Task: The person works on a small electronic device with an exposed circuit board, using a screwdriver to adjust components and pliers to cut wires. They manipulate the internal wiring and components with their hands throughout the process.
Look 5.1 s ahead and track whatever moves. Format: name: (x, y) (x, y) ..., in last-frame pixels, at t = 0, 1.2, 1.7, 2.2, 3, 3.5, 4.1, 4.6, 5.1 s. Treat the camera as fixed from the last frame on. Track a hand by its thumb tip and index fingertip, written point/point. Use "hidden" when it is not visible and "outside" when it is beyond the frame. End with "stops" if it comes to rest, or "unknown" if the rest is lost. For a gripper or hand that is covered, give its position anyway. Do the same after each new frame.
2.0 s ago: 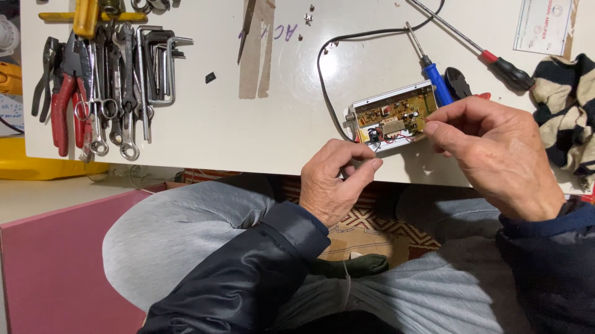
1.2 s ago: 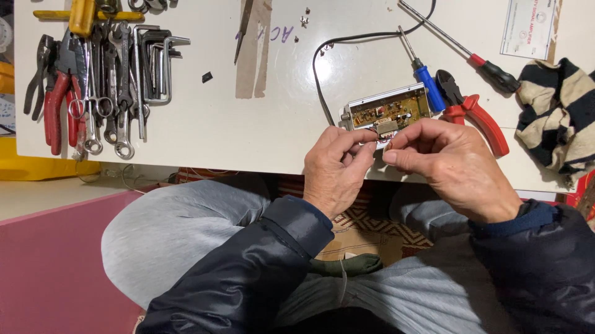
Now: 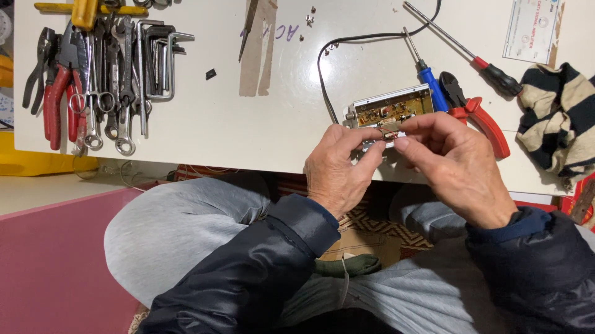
open metal electronic device with circuit board: (394, 115) (395, 116) (397, 116) (396, 116) (395, 116) (396, 117) (401, 119) (402, 122) (407, 117)
red-handled cutting pliers: (465, 110) (465, 110) (465, 110) (465, 110) (465, 110) (465, 110) (467, 111) (460, 179) (435, 187)
left hand: (377, 146)/(377, 138) (386, 153)/(389, 147) (383, 151)/(386, 152) (385, 151)/(387, 150) (389, 154)/(392, 144) (389, 148)/(391, 149) (393, 148)/(396, 145) (394, 148)/(395, 151) (397, 145)/(397, 144)
right hand: (401, 146)/(400, 132) (393, 157)/(398, 153) (404, 158)/(405, 149) (401, 151)/(401, 143) (408, 152)/(407, 146) (430, 137)/(437, 119) (455, 151)/(490, 94) (448, 207)/(444, 195) (423, 214)/(430, 202)

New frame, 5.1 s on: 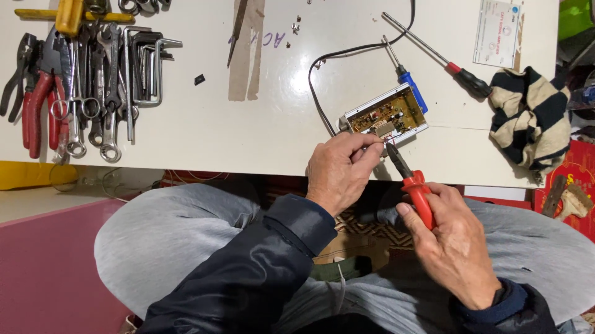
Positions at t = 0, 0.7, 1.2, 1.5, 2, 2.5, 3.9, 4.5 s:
left hand: (378, 147)/(378, 146) (377, 149)/(377, 145) (376, 152)/(379, 148) (374, 151)/(378, 149) (376, 150)/(378, 150) (376, 150)/(377, 150) (374, 152)/(377, 148) (386, 168)/(379, 158)
right hand: (404, 211)/(410, 200) (402, 213)/(410, 201) (405, 214)/(409, 200) (408, 212)/(415, 198) (409, 212)/(417, 190) (408, 213)/(416, 194) (415, 211)/(420, 191) (413, 212)/(414, 196)

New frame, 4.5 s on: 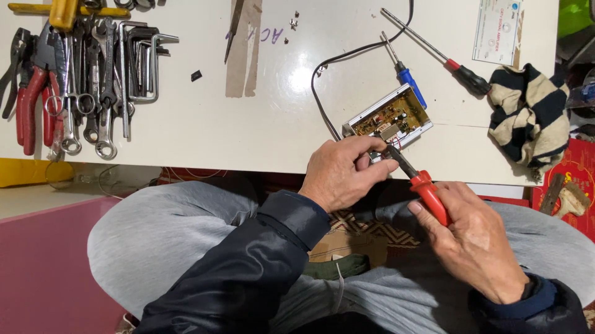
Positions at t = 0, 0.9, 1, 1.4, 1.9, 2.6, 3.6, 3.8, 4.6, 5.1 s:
open metal electronic device with circuit board: (390, 122) (396, 137) (397, 137) (400, 141) (414, 150) (412, 149) (414, 145) (413, 146) (416, 140) (416, 138)
red-handled cutting pliers: (424, 186) (419, 184) (418, 184) (413, 187) (482, 151) (457, 116) (463, 110) stops
left hand: (391, 166)/(383, 156) (385, 159)/(375, 166) (386, 158)/(376, 165) (390, 159)/(376, 169) (395, 171)/(388, 164) (382, 162)/(384, 163) (380, 161)/(384, 157) (382, 160)/(387, 156) (390, 161)/(395, 155) (388, 159)/(395, 157)
right hand: (416, 211)/(418, 195) (414, 208)/(419, 199) (412, 207)/(416, 200) (403, 207)/(411, 197) (471, 177)/(487, 177) (466, 147)/(481, 140) (429, 163)/(422, 142) (432, 157)/(433, 146) (400, 164)/(409, 144) (396, 172)/(404, 139)

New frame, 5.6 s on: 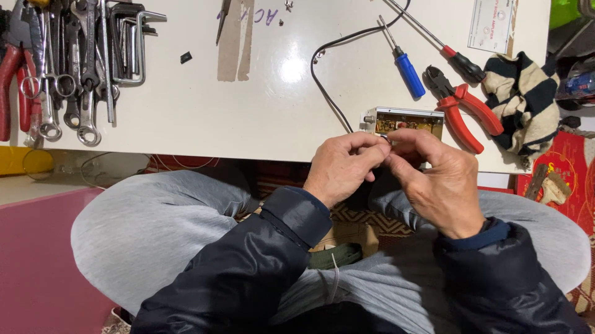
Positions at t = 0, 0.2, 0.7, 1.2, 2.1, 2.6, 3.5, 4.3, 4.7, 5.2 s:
left hand: (383, 153)/(387, 152) (385, 153)/(387, 155) (382, 164)/(381, 163) (381, 165)/(380, 162) (383, 167)/(383, 166) (381, 168)/(381, 165) (383, 166)/(387, 162) (385, 166)/(389, 166) (384, 164)/(386, 165) (385, 168)/(389, 164)
right hand: (389, 158)/(390, 135) (394, 157)/(393, 138) (398, 159)/(394, 151) (397, 163)/(392, 147) (401, 163)/(398, 155) (399, 164)/(396, 158) (399, 167)/(398, 166) (406, 166)/(400, 154) (404, 164)/(400, 154) (405, 164)/(403, 163)

